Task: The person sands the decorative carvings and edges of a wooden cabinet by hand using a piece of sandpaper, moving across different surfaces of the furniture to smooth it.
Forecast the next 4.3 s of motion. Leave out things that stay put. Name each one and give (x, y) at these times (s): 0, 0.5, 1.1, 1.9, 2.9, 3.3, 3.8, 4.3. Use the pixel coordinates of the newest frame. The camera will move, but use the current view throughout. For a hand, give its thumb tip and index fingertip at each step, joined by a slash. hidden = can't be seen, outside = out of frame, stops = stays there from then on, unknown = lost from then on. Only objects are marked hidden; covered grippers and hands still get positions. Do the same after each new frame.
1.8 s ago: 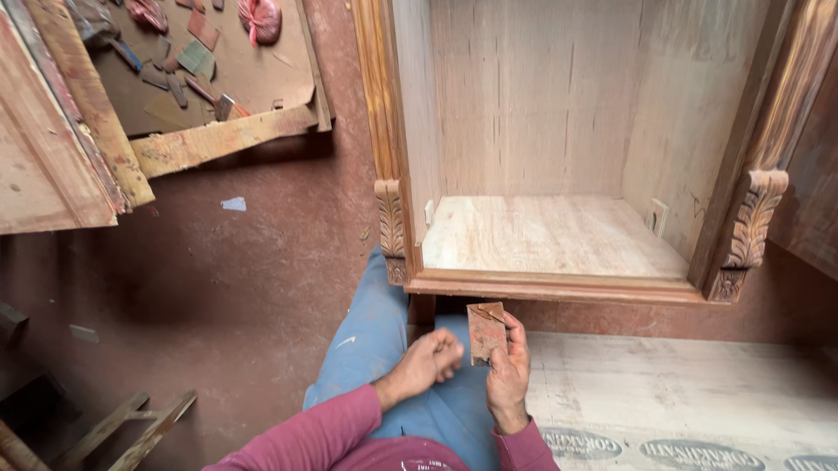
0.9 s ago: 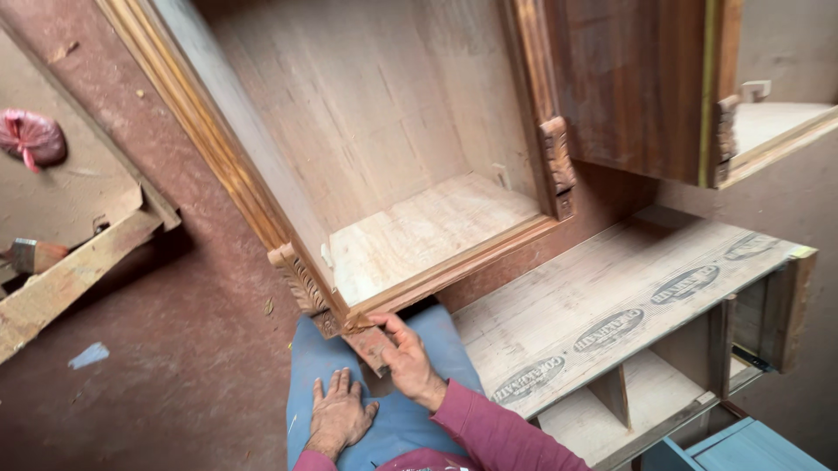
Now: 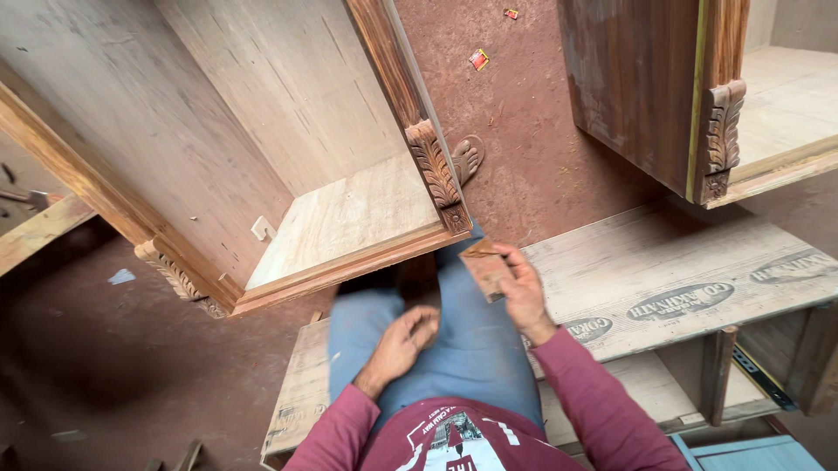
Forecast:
small reddish-brown sandpaper piece: (487, 268) (480, 249) (498, 223) (498, 237) (512, 243) (503, 246) (480, 259) (498, 254)
left hand: (435, 326)/(437, 318) (413, 273)/(419, 273) (471, 239)/(479, 219) (477, 236)/(483, 226) (491, 239)/(498, 235) (481, 237)/(489, 230) stops
right hand: (497, 279)/(489, 245) (498, 263)/(480, 227) (527, 228)/(491, 204) (509, 187)/(476, 178) (475, 86)/(440, 23) (494, 147)/(446, 119) (471, 241)/(471, 224) (499, 229)/(487, 219)

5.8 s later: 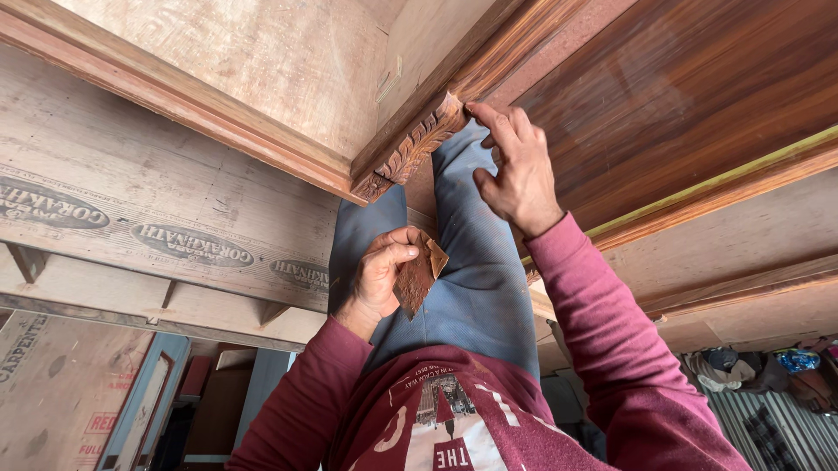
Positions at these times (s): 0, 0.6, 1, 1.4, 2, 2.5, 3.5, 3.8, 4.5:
small reddish-brown sandpaper piece: (418, 272) (418, 276) (416, 276) (421, 277) (416, 276) (417, 275) (416, 243) (407, 252) (389, 271)
left hand: (410, 248)/(424, 247) (410, 250)/(420, 250) (405, 251)/(421, 251) (412, 251)/(421, 252) (408, 250)/(418, 250) (408, 248)/(418, 250) (403, 225)/(416, 220) (342, 278)/(357, 281) (386, 244)/(403, 241)
right hand: (484, 174)/(472, 111) (477, 168)/(461, 94) (504, 159)/(470, 106) (480, 159)/(453, 94) (502, 160)/(467, 108) (495, 151)/(459, 106) (479, 199)/(456, 160) (303, 334)/(304, 330) (409, 264)/(400, 241)

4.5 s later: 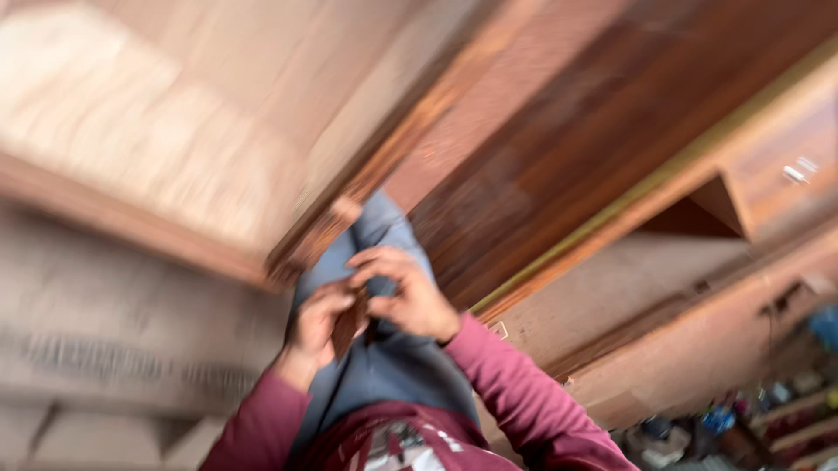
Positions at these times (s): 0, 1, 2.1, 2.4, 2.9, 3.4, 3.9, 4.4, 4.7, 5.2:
small reddish-brown sandpaper piece: (348, 322) (376, 332) (372, 343) (368, 331) (342, 316) (341, 319) (355, 320) (384, 322) (380, 311) (365, 305)
left hand: (343, 295)/(360, 290) (371, 310)/(380, 313) (367, 323)/(376, 323) (359, 310)/(374, 307) (334, 288)/(351, 287) (331, 295)/(345, 293) (343, 298)/(359, 296) (375, 297)/(389, 298) (370, 290)/(385, 287) (354, 268)/(374, 267)
right hand: (369, 310)/(360, 287) (435, 150)/(469, 77) (451, 106)/(500, 31) (414, 173)/(432, 97) (399, 280)/(374, 270) (446, 99)/(476, 21) (424, 137)/(420, 112) (413, 125)/(437, 60) (386, 174)/(419, 92) (387, 279)/(356, 265)

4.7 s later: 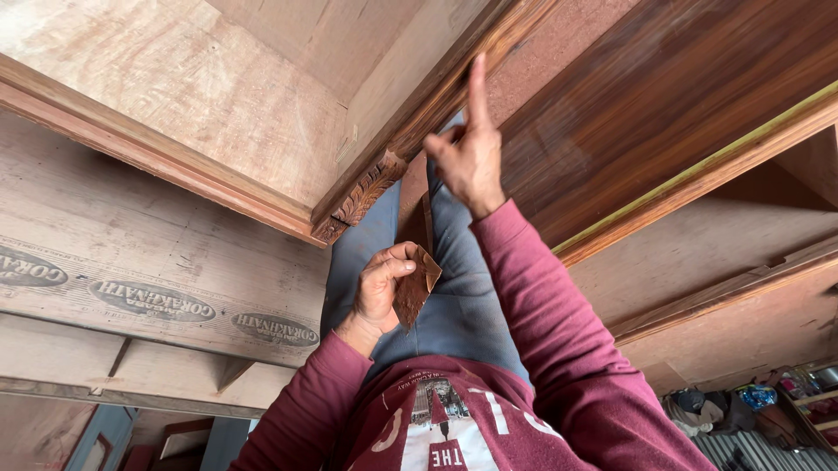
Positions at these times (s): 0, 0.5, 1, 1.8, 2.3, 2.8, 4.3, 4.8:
small reddish-brown sandpaper piece: (415, 285) (402, 276) (404, 275) (409, 276) (412, 276) (410, 282) (336, 276) (334, 277)
left hand: (407, 263)/(422, 262) (395, 238)/(414, 239) (396, 243)/(414, 241) (400, 250)/(416, 248) (403, 251)/(418, 249) (401, 258)/(416, 255) (325, 253)/(339, 250) (324, 254)/(335, 249)
right hand: (436, 147)/(480, 65) (428, 250)/(401, 232) (425, 254)/(421, 241) (465, 137)/(487, 53) (445, 162)/(467, 70) (490, 128)/(529, 47) (384, 232)/(357, 196) (447, 139)/(407, 79)

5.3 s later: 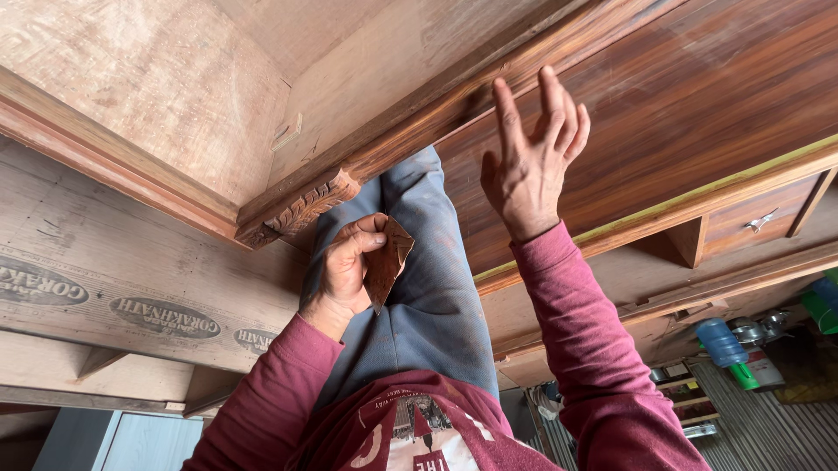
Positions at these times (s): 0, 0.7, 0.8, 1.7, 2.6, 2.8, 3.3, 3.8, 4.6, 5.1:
small reddish-brown sandpaper piece: (388, 262) (389, 261) (390, 263) (421, 274) (495, 274) (484, 265) (584, 171) outside outside outside
left hand: (378, 234)/(393, 230) (380, 235)/(394, 230) (381, 236)/(395, 232) (422, 245)/(438, 246) (487, 253)/(500, 253) (476, 245)/(489, 246) (572, 137)/(597, 134) (764, 5)/(765, 13) (591, 150)/(575, 155) (587, 149)/(572, 154)
right hand: (505, 150)/(501, 80) (499, 145)/(513, 64) (496, 141)/(508, 65) (444, 259)/(455, 253) (540, 121)/(558, 54) (549, 90)/(586, 13) (647, 133)/(639, 95) outside outside outside

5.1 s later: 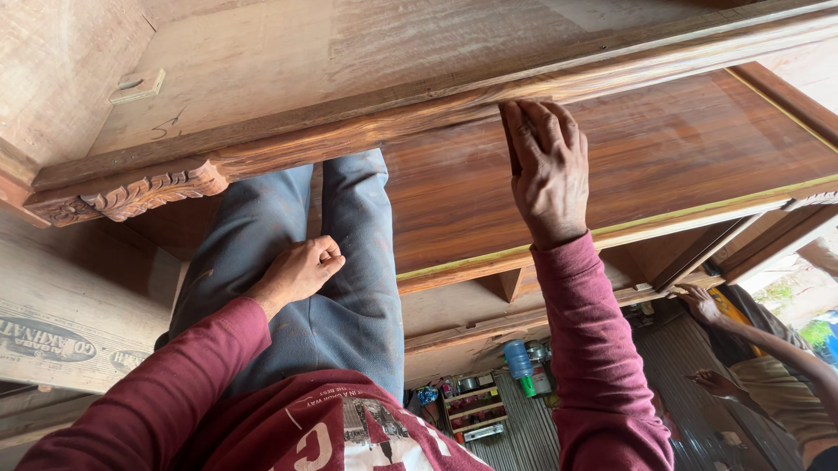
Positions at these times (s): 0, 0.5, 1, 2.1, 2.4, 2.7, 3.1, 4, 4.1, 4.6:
small reddish-brown sandpaper piece: (512, 133) (522, 132) (527, 134) (525, 130) (534, 125) (545, 109) (523, 129) (511, 108) (510, 114) (336, 225)
left hand: (342, 259)/(334, 257) (343, 260)/(335, 257) (341, 258)/(333, 255) (340, 251)/(332, 253) (337, 253)/(329, 254) (336, 253)/(327, 254) (333, 252)/(325, 252) (332, 251)/(323, 253) (332, 251)/(324, 253) (318, 225)/(333, 216)
right hand: (514, 129)/(511, 98) (533, 131)/(530, 98) (536, 128)/(537, 100) (526, 135)/(524, 103) (529, 129)/(532, 95) (547, 110)/(550, 79) (526, 137)/(526, 103) (516, 115)/(519, 80) (518, 127)/(515, 91) (345, 247)/(339, 215)

